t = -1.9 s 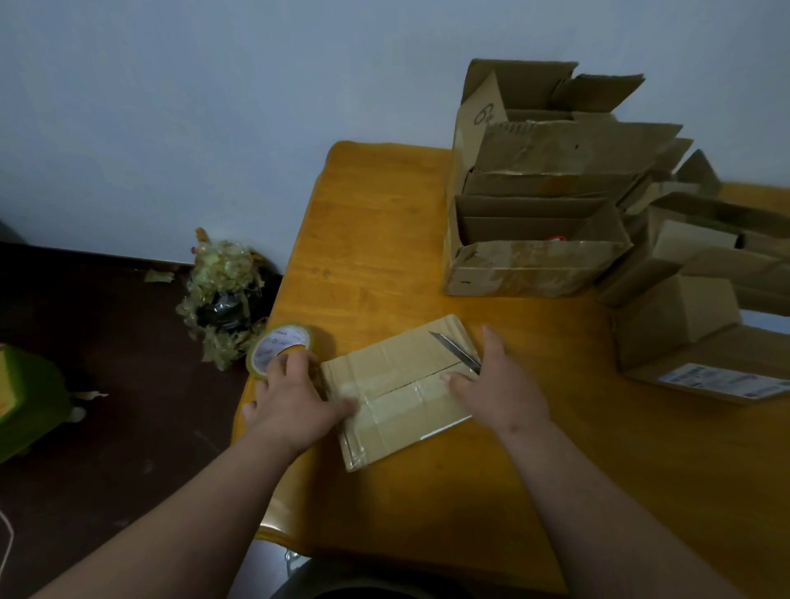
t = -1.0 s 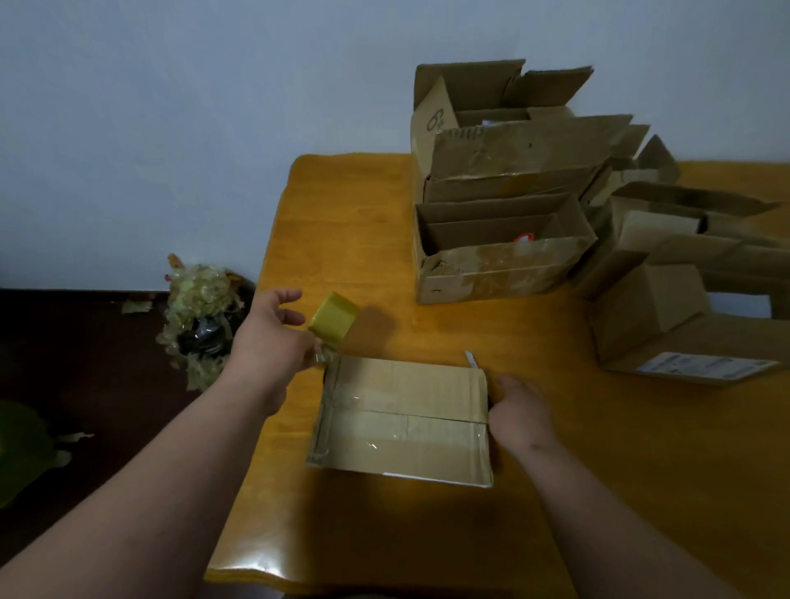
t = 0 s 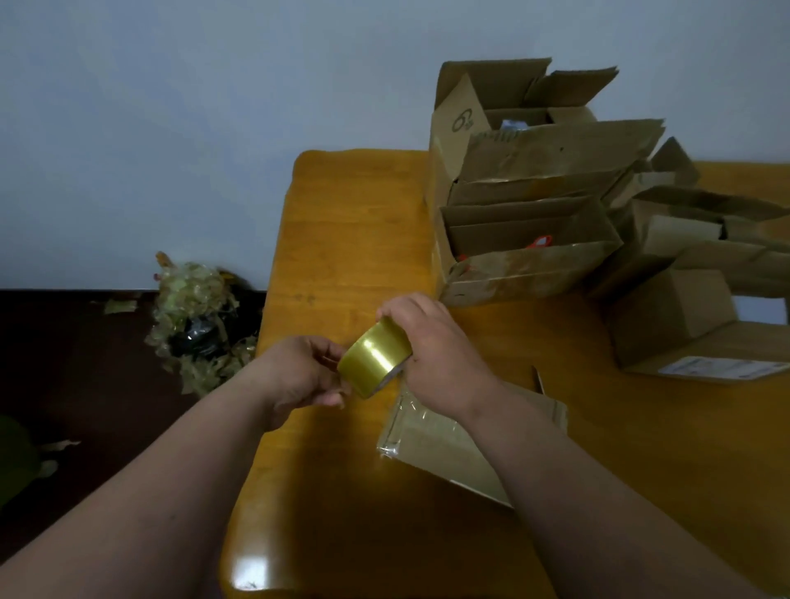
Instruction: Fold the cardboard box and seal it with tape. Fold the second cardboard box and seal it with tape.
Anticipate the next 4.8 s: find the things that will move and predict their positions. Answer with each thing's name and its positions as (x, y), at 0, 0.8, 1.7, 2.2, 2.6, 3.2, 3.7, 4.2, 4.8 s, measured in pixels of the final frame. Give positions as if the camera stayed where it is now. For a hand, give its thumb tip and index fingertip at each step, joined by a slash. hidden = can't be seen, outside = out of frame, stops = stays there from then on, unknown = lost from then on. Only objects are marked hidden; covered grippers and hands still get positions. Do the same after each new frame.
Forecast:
small sealed cardboard box: (463, 447) (463, 447) (473, 432) (525, 398) (748, 379) outside outside outside outside
roll of yellowish packing tape: (374, 358) (342, 386) (335, 366) stops
left hand: (342, 391)/(352, 366) (320, 398)/(330, 378) (417, 370)/(409, 358) (483, 354)/(458, 305) (785, 308)/outside outside outside outside outside
right hand: (406, 355)/(373, 314) (367, 374)/(320, 364) (532, 373)/(559, 361) (586, 393)/(585, 385) outside/(781, 382) outside outside outside outside

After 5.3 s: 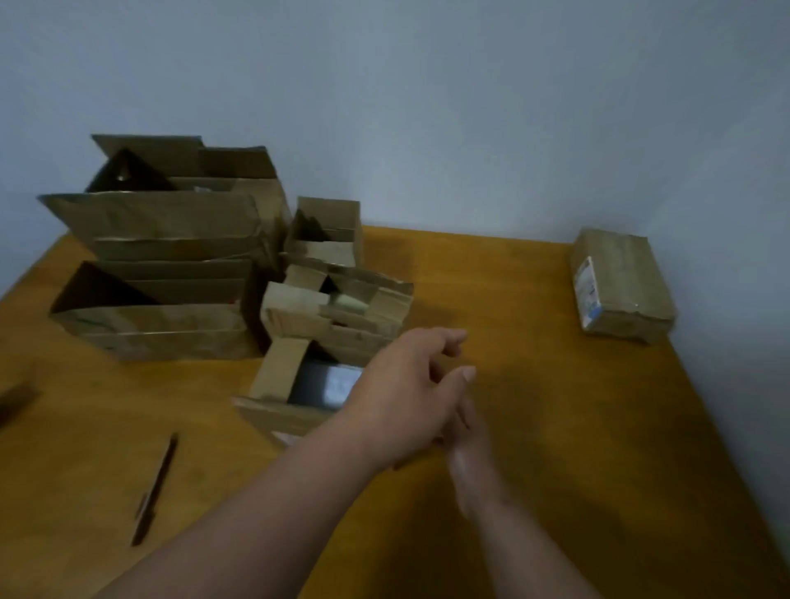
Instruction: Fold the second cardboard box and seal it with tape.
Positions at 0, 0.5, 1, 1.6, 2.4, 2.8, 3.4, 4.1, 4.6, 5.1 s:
cardboard box with white contents and label: (323, 398) (327, 402) (214, 417) outside outside outside outside outside outside outside
left hand: (470, 359)/(468, 320) (224, 383)/(236, 387) (96, 400)/(118, 383) outside outside outside outside outside outside outside
right hand: (426, 381)/(414, 369) (368, 406)/(386, 382) (267, 380)/(260, 371) outside/(63, 346) (29, 402)/(68, 379) (44, 434)/(101, 404) outside/(36, 421) outside/(35, 401) outside outside

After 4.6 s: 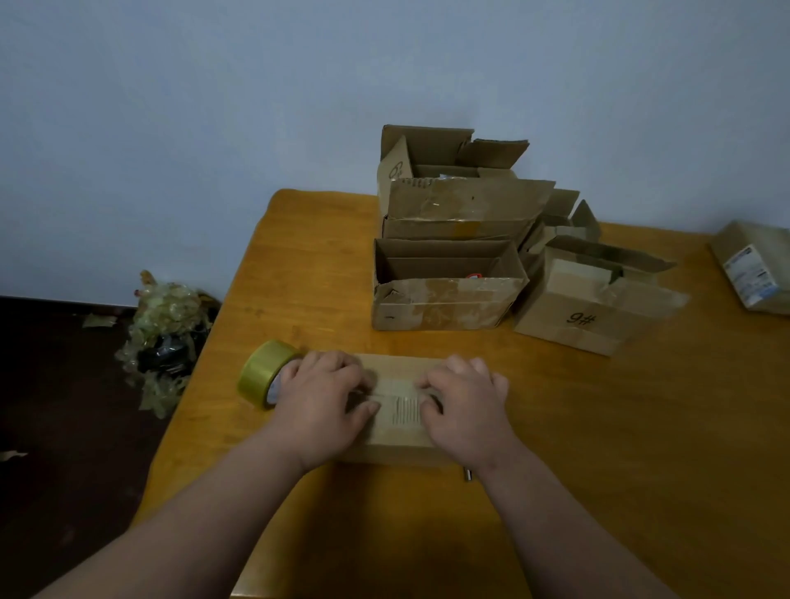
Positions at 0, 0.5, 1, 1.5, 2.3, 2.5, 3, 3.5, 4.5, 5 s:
roll of yellowish packing tape: (270, 373) (270, 373) (270, 373) (270, 373) (270, 373) (270, 373) (273, 376) (264, 370) (253, 388) (269, 311)
left hand: (382, 398)/(378, 376) (383, 395)/(383, 398) (289, 352)/(303, 327) (302, 382)/(309, 364) (233, 383)/(224, 358) (229, 405)/(226, 366) (239, 408)/(255, 388) (244, 405)/(250, 385) (235, 403)/(247, 400) (234, 322)/(237, 304)
right hand: (418, 392)/(414, 385) (398, 394)/(406, 404) (390, 389)/(410, 399) (391, 374)/(404, 384) (348, 344)/(347, 349) (341, 340)/(337, 345) (314, 332)/(311, 340) (278, 346)/(267, 332) (281, 373)/(259, 374) (295, 330)/(285, 304)

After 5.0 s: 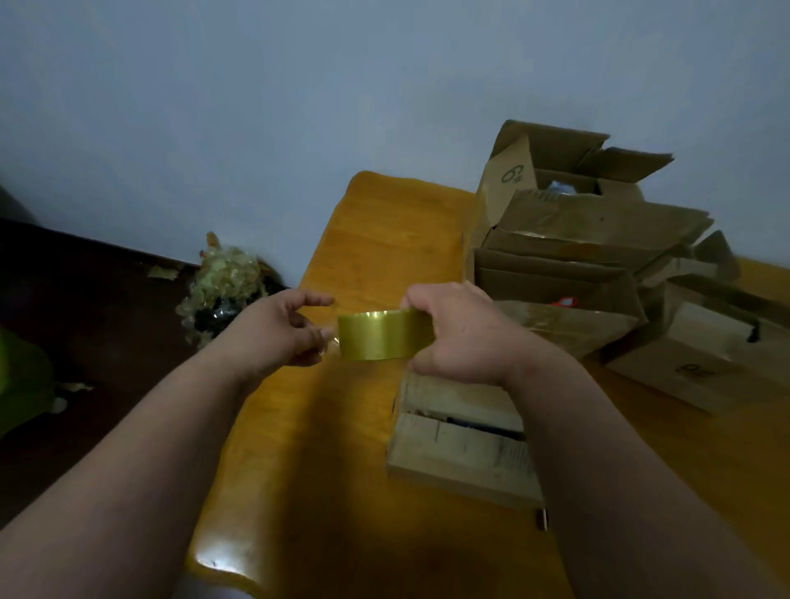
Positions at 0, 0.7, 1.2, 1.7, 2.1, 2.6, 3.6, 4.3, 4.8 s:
roll of yellowish packing tape: (385, 335) (538, 425) (652, 463) (694, 455) (721, 498) (675, 429) (655, 394) stops
slim metal utility knife: (543, 519) (543, 519) (543, 519) (543, 519) (543, 519) (543, 519) (544, 466) (571, 402) (563, 395)
strip of clear tape: hidden hidden (510, 392) (587, 385) (572, 396) (589, 387) (587, 375) (559, 377) (556, 375)
left hand: (332, 330)/(337, 310) (427, 352)/(421, 364) (452, 349)/(450, 366) (538, 341)/(543, 367) (514, 340)/(517, 357) (563, 355)/(575, 371) (570, 355)/(576, 368) (539, 359)/(544, 371) (537, 354)/(548, 366)
right hand: (405, 356)/(398, 326) (544, 388)/(547, 411) (591, 399)/(604, 429) (636, 392)/(644, 421) (679, 425)/(647, 436) (636, 401)/(631, 384) (528, 465)/(540, 458) (562, 404)/(560, 416) (560, 397)/(562, 410)

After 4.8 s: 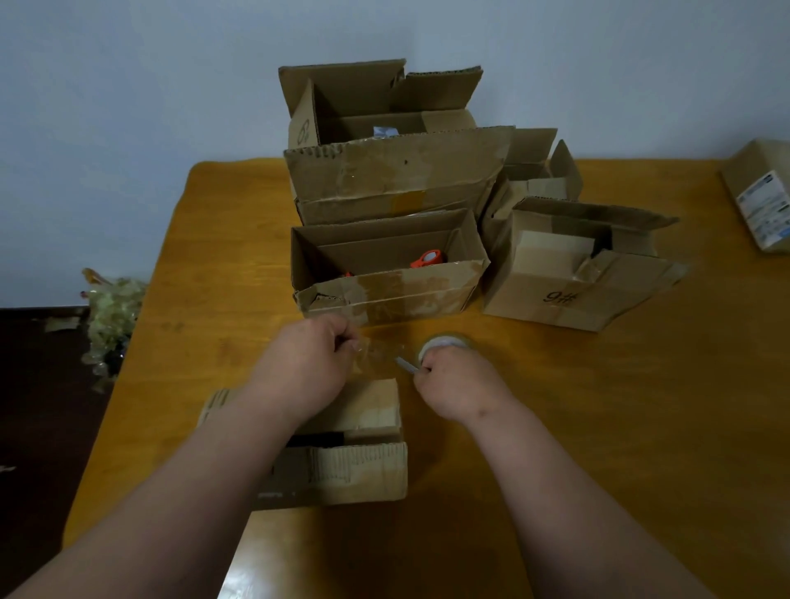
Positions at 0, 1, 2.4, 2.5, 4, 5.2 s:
slim metal utility knife: (410, 367) (389, 374) hidden hidden hidden hidden
cardboard box with white contents and label: (315, 445) (315, 445) (315, 445) (315, 445) (297, 453) (298, 452)
strip of clear tape: (378, 354) (353, 325) (242, 419) (249, 393) (259, 497) (271, 479)
left hand: (357, 336)/(362, 349) (312, 297)/(322, 306) (214, 324)/(235, 337) (178, 339)/(199, 351) (212, 451)/(208, 469) (225, 441)/(213, 451)
right hand: (418, 367)/(423, 379) (414, 391)/(404, 377) (387, 324)/(370, 306) (366, 344)/(331, 332) (313, 451)/(324, 420) (328, 438)/(347, 424)

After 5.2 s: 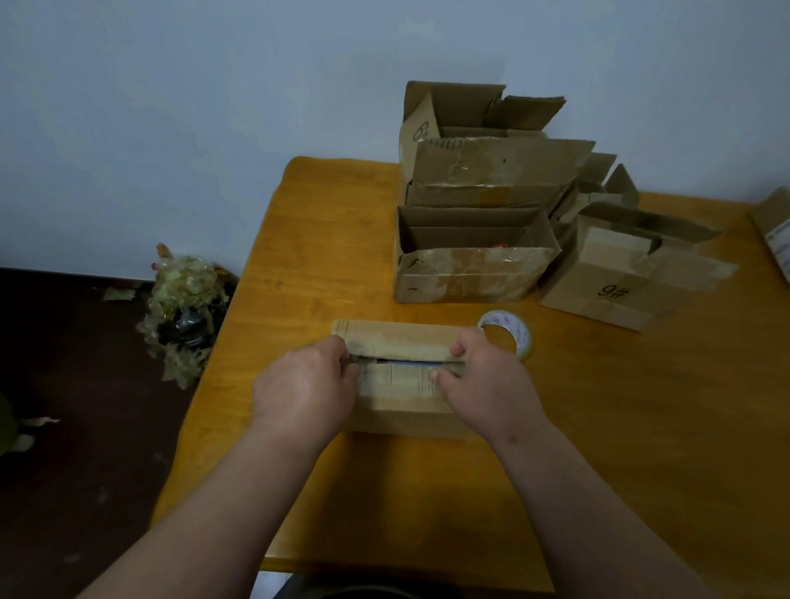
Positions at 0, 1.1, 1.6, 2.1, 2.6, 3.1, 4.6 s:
roll of yellowish packing tape: (504, 335) (504, 335) (504, 335) (504, 335) (504, 335) (502, 333) (407, 315)
left hand: (353, 353)/(343, 359) (347, 361)/(329, 373) (387, 370)/(334, 353) (402, 373)/(342, 344) (331, 344)/(329, 346) (343, 274)/(330, 251) (349, 276)/(352, 291)
right hand: (433, 362)/(452, 352) (448, 364)/(477, 328) (417, 372)/(470, 325) (417, 372)/(468, 322) (472, 343)/(484, 323) (502, 374)/(491, 342) (423, 343)/(425, 336)

